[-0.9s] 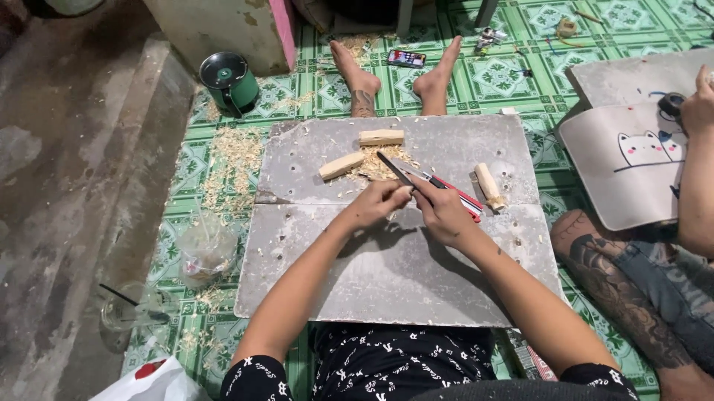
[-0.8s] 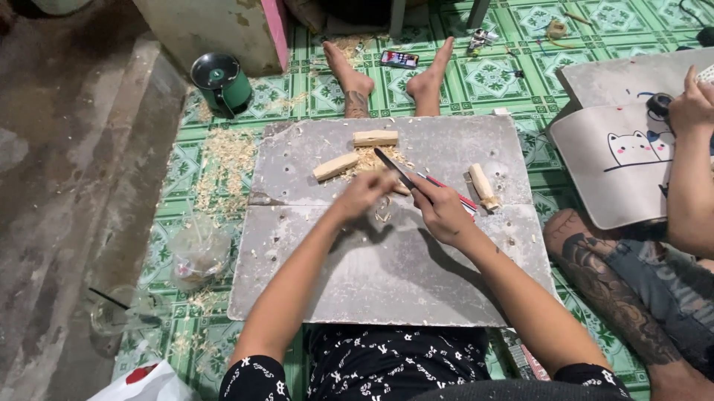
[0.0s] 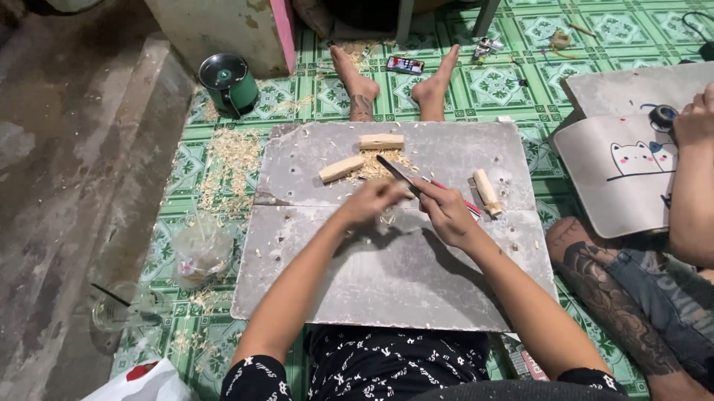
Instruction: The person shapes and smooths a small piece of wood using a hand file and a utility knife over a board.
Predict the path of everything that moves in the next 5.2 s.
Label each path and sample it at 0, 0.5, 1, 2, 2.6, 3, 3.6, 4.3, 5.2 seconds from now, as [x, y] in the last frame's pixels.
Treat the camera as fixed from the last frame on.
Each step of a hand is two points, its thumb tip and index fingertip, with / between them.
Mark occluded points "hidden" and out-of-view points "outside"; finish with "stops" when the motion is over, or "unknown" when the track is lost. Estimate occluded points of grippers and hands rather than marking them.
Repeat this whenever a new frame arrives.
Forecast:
small carved wood piece: [400, 190] [405, 194] [403, 191] [407, 198] [398, 185] [397, 182] [399, 183] [409, 192] [394, 176]
left hand: [411, 191]/[400, 206] [412, 194]/[404, 208] [411, 190]/[400, 205] [416, 197]/[404, 211] [409, 186]/[404, 192] [406, 186]/[396, 195] [405, 184]/[397, 197] [417, 197]/[404, 206] [400, 183]/[395, 190]

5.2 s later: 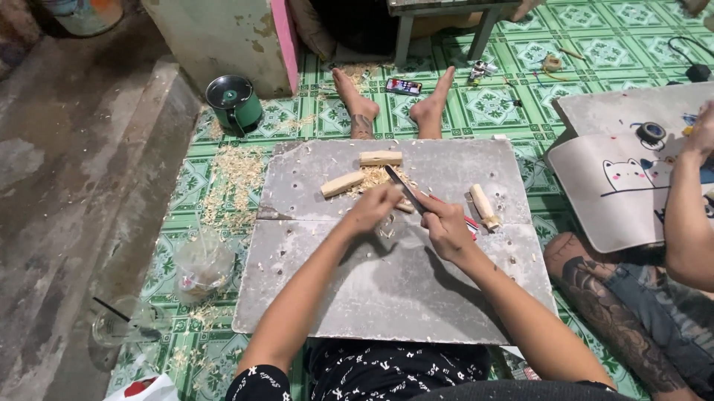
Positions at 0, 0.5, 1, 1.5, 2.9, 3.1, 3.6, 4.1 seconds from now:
dark flat hand file: [405, 188] [405, 184] [402, 185] [422, 175] [457, 160] [461, 162] [450, 164] [409, 184]
small carved wood piece: [395, 192] [405, 196] [412, 211] [387, 189] [395, 230] [400, 248] [400, 204] [399, 190]
left hand: [401, 198]/[396, 205] [413, 202]/[405, 212] [418, 217]/[409, 222] [396, 190]/[395, 201] [401, 243]/[411, 240] [405, 261]/[416, 259] [401, 204]/[413, 214] [406, 191]/[408, 192]
right hand: [428, 219]/[408, 191] [427, 217]/[411, 189] [427, 212]/[409, 188] [437, 205]/[429, 182] [465, 179]/[467, 174] [468, 181]/[471, 173] [455, 185]/[440, 178] [419, 206]/[414, 196]

